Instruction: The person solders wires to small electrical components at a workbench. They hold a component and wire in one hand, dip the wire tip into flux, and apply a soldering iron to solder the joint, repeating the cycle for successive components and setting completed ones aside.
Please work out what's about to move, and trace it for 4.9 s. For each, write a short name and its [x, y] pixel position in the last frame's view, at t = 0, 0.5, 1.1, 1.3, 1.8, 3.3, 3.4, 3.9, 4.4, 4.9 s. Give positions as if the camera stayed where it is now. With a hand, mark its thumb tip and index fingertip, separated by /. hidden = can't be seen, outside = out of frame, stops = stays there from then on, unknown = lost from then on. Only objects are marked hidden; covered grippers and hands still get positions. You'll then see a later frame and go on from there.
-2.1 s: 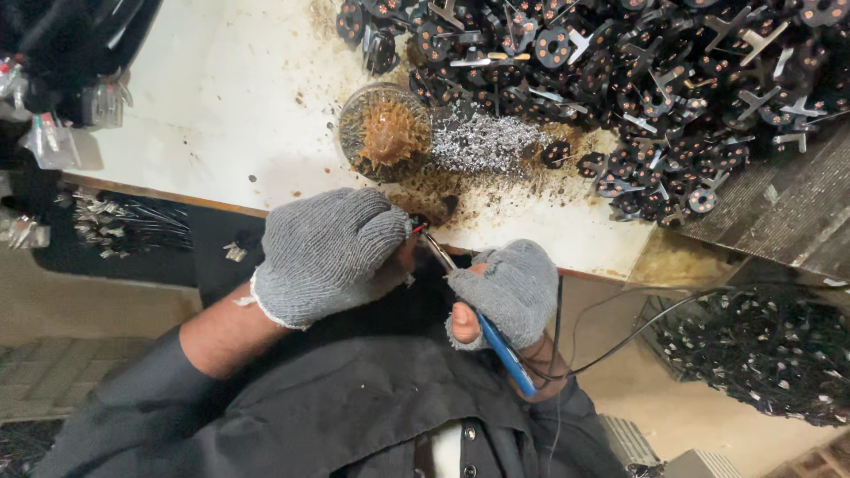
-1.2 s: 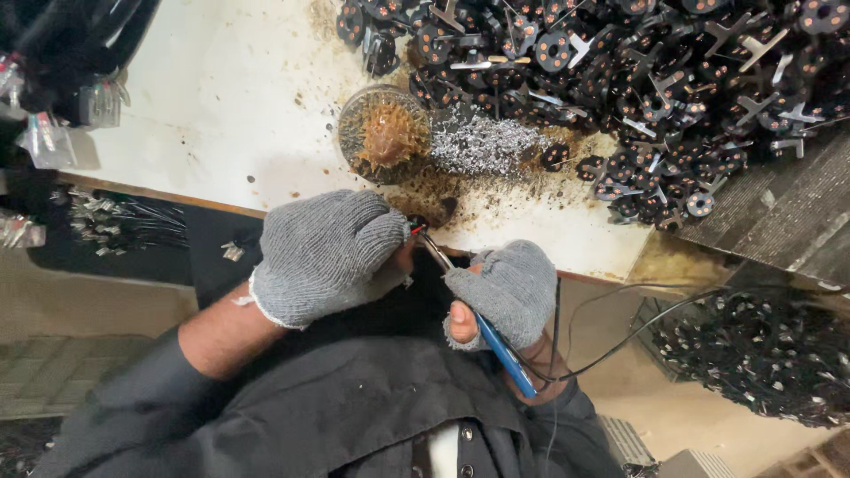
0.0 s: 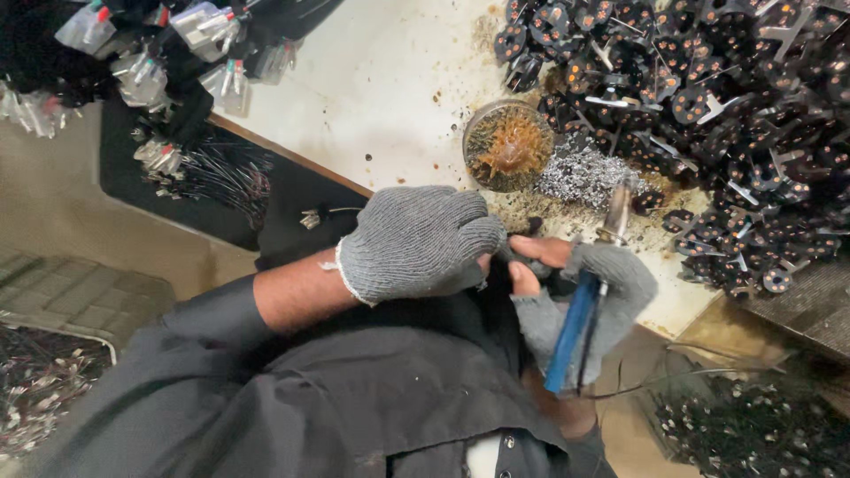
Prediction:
blue-handled soldering iron: [588, 285] [609, 295] [570, 300] [572, 302] [628, 320] [581, 315] [579, 286] [577, 281] [577, 280] [653, 362]
black cable with coloured wires: [497, 252] [497, 248] [493, 252] [470, 247] [619, 169] [521, 271] [496, 253] [503, 258] outside hidden
black disc with copper contacts: [503, 242] [501, 240] [506, 245] [512, 250] [834, 85] hidden hidden hidden hidden hidden
black disc with copper contacts: [647, 200] [647, 200] [647, 200] [647, 200] [647, 200] hidden hidden [517, 223] [525, 227] [527, 233]
left hand: [481, 258]/[482, 243] [477, 274]/[480, 246] [479, 270]/[482, 244] [438, 274]/[463, 237] [464, 261]/[475, 215] [489, 285]/[491, 269] [491, 280]/[480, 267] [479, 294]/[489, 275] [322, 25]/outside [439, 298]/[426, 290]
right hand: [513, 267]/[583, 263] [532, 263]/[616, 265] [515, 262]/[548, 252] [516, 260]/[561, 257] [556, 274]/[584, 261] [540, 278]/[566, 269] [537, 255]/[571, 252] [520, 243]/[571, 242] [525, 234]/[555, 239] [577, 313]/[582, 300]

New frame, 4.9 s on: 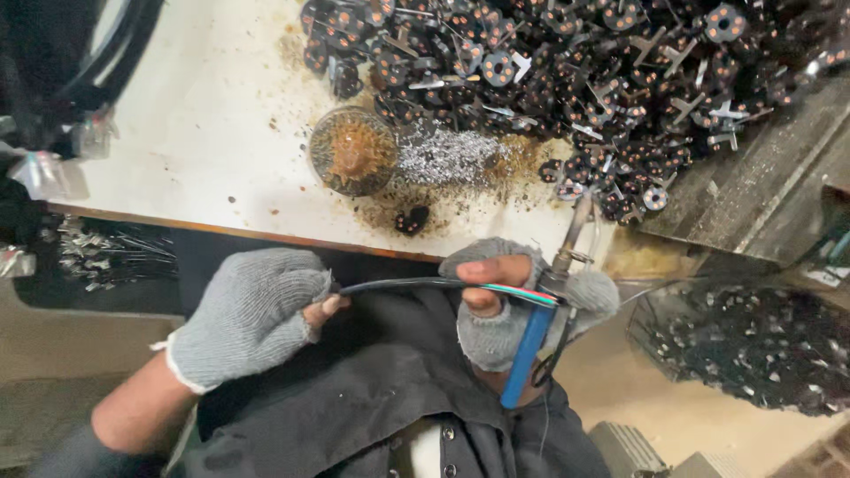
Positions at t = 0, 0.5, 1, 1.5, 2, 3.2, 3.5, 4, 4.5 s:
blue-handled soldering iron: [547, 303] [500, 278] [496, 290] [504, 276] [494, 281] [470, 252] [455, 265] [469, 292] [466, 318]
black cable with coloured wires: [398, 283] [398, 279] [389, 289] [382, 281] [366, 280] [273, 147] [276, 154] [361, 262] [378, 255]
left hand: [336, 308]/[326, 303] [385, 303]/[378, 284] [387, 308]/[383, 288] [400, 293]/[386, 277] [389, 293]/[387, 279] [321, 160]/[295, 153] [329, 160]/[292, 162] [375, 271]/[360, 254] [379, 261]/[370, 244]
right hand: [469, 280]/[476, 266] [415, 269]/[428, 262] [416, 287]/[421, 276] [419, 271]/[429, 262] [407, 277]/[443, 253] [404, 227]/[436, 217] [398, 241]/[424, 230] [425, 315]/[453, 244] [428, 317]/[436, 275]

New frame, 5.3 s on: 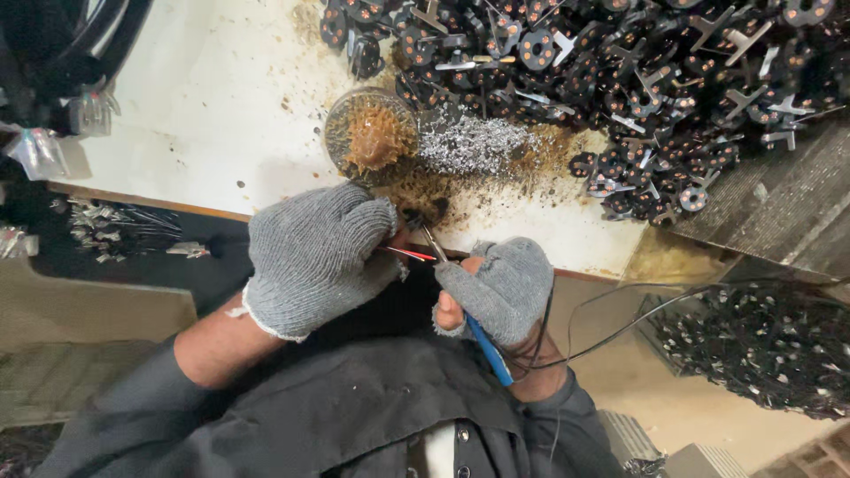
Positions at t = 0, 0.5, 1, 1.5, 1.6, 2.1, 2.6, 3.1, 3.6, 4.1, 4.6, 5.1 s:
blue-handled soldering iron: [470, 316] [473, 313] [469, 317] [479, 319] [489, 308] [492, 255] [513, 268] [519, 275] [509, 278] [506, 281] [516, 273] [504, 274]
black cable with coloured wires: [392, 248] [393, 251] [392, 251] [394, 253] [395, 254] [396, 254] [395, 256] [406, 284] [401, 269] [409, 271] [365, 256] [296, 133]
black disc with copper contacts: [412, 218] [412, 218] [412, 218] [412, 218] [412, 218] [411, 219] [411, 218] [428, 250] [419, 214] [405, 203] [329, 188] [296, 44]
left hand: [393, 258]/[382, 240] [400, 252]/[379, 240] [401, 245]/[380, 237] [397, 249]/[377, 240] [397, 253]/[378, 241] [392, 260]/[381, 238] [397, 263]/[381, 244] [405, 300]/[404, 275] [411, 282]/[409, 266] [399, 290]/[394, 268] [364, 258]/[350, 264] [338, 140]/[308, 140]
right hand: [434, 296]/[437, 279] [442, 292]/[448, 273] [435, 302]/[440, 279] [444, 297]/[457, 279] [451, 293]/[470, 272] [435, 247]/[464, 227] [429, 263]/[479, 236] [445, 283]/[512, 247] [434, 297]/[500, 251] [426, 273]/[447, 269] [431, 268]/[449, 262] [426, 276]/[440, 261]

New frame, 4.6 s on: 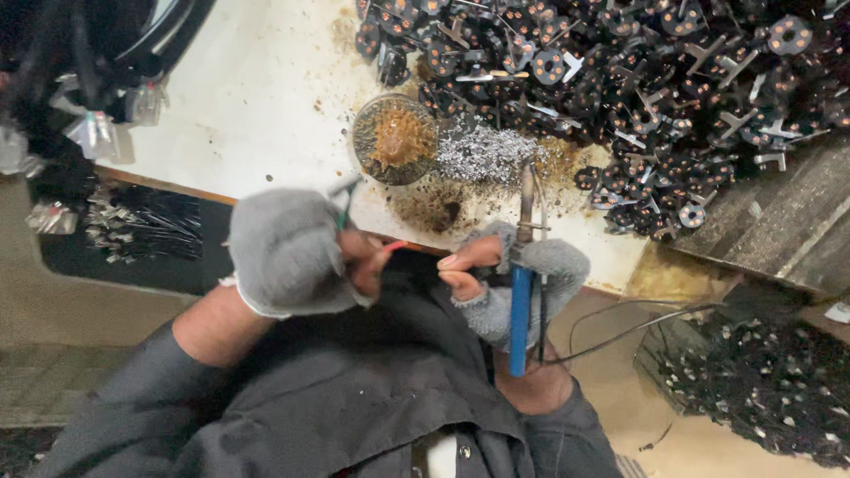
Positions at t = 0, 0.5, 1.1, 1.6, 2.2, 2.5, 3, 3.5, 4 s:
blue-handled soldering iron: [522, 272] [510, 271] [510, 285] [463, 281] [479, 273] [489, 294] [475, 313] [462, 316] [463, 318]
black cable with coloured wires: [379, 248] [324, 128] [362, 248] [413, 269] [417, 233] [417, 227] [420, 224] [412, 221] [412, 224]
black disc with copper contacts: [347, 187] [328, 52] [384, 178] [422, 263] [425, 222] stops
left hand: [378, 250]/[364, 254] [362, 137]/[334, 136] [362, 253]/[339, 243] [403, 298]/[387, 279] [409, 248]/[398, 240] [413, 240]/[393, 243] [414, 233]/[396, 232] stops
right hand: [440, 265]/[458, 260] [436, 269]/[450, 256] [437, 261]/[481, 241] [427, 252]/[432, 254] [422, 242]/[450, 220] [440, 306]/[464, 246] [446, 297]/[452, 277] [436, 300]/[440, 285] [433, 300]/[441, 280]

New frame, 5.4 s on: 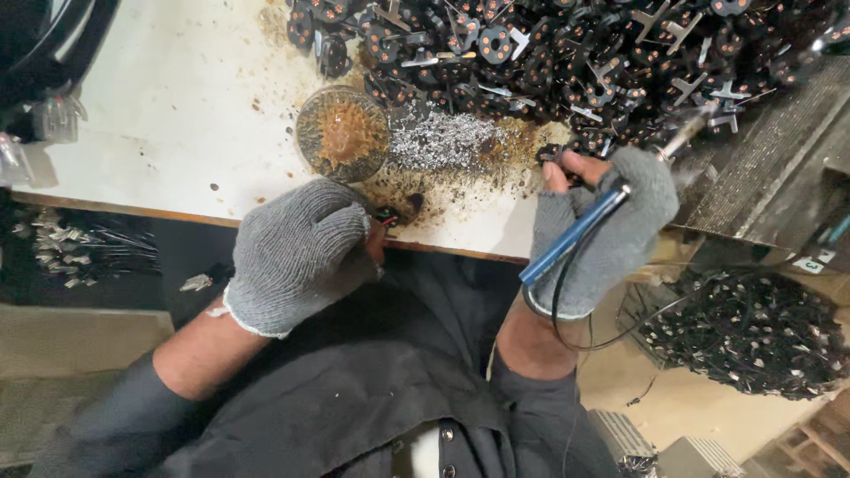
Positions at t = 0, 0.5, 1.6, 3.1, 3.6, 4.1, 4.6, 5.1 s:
blue-handled soldering iron: [611, 202] [492, 240] [467, 268] [498, 185] [463, 256] [489, 281] [477, 281] [504, 281]
black cable with coloured wires: [381, 224] [382, 223] [381, 224] hidden outside hidden hidden hidden
black disc with copper contacts: [551, 157] [443, 196] [434, 206] hidden [422, 204] [410, 209] stops
left hand: [381, 237]/[359, 236] [381, 238]/[363, 235] [379, 237]/[363, 233] [456, 372]/[466, 333] outside [148, 314]/[151, 274] [380, 309]/[366, 276] [387, 277]/[377, 276]
right hand: [552, 173]/[628, 168] [450, 203]/[458, 193] [430, 225]/[433, 219] [442, 223]/[442, 203] [428, 210]/[440, 220] [412, 264]/[453, 240] [402, 274]/[409, 261] [412, 276]/[427, 265]

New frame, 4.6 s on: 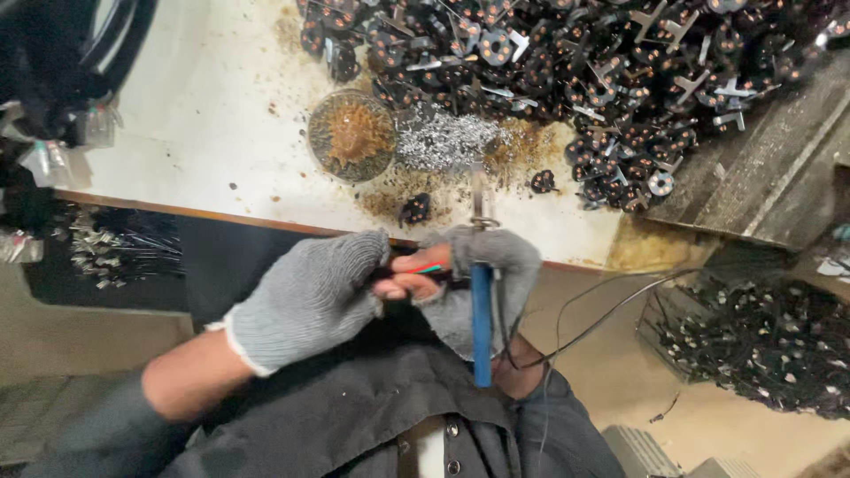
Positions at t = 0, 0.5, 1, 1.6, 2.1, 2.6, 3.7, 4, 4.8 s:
blue-handled soldering iron: [481, 276] [507, 277] [491, 267] [498, 253] [493, 261] [495, 261] [461, 248] [451, 261] [467, 299]
black cable with coloured wires: [405, 271] [400, 262] [398, 275] [380, 274] [378, 273] [379, 276] [273, 123] [278, 222] [387, 244]
black disc with copper contacts: [416, 208] [416, 208] [416, 208] [416, 208] [416, 208] [416, 208] [414, 205] [401, 221] [402, 219]
left hand: [386, 302]/[372, 270] [392, 271]/[383, 271] [387, 275]/[372, 285] [396, 278]/[381, 265] [387, 288]/[372, 274] [381, 290]/[379, 273] [314, 131]/[276, 132] [322, 200]/[301, 201] [381, 258]/[366, 242]
right hand: [407, 269]/[414, 257] [417, 272]/[432, 262] [423, 269]/[457, 242] [423, 270]/[444, 248] [413, 271]/[425, 260] [420, 279]/[432, 258] [413, 224]/[430, 214] [387, 242]/[423, 234] [432, 304]/[445, 278]

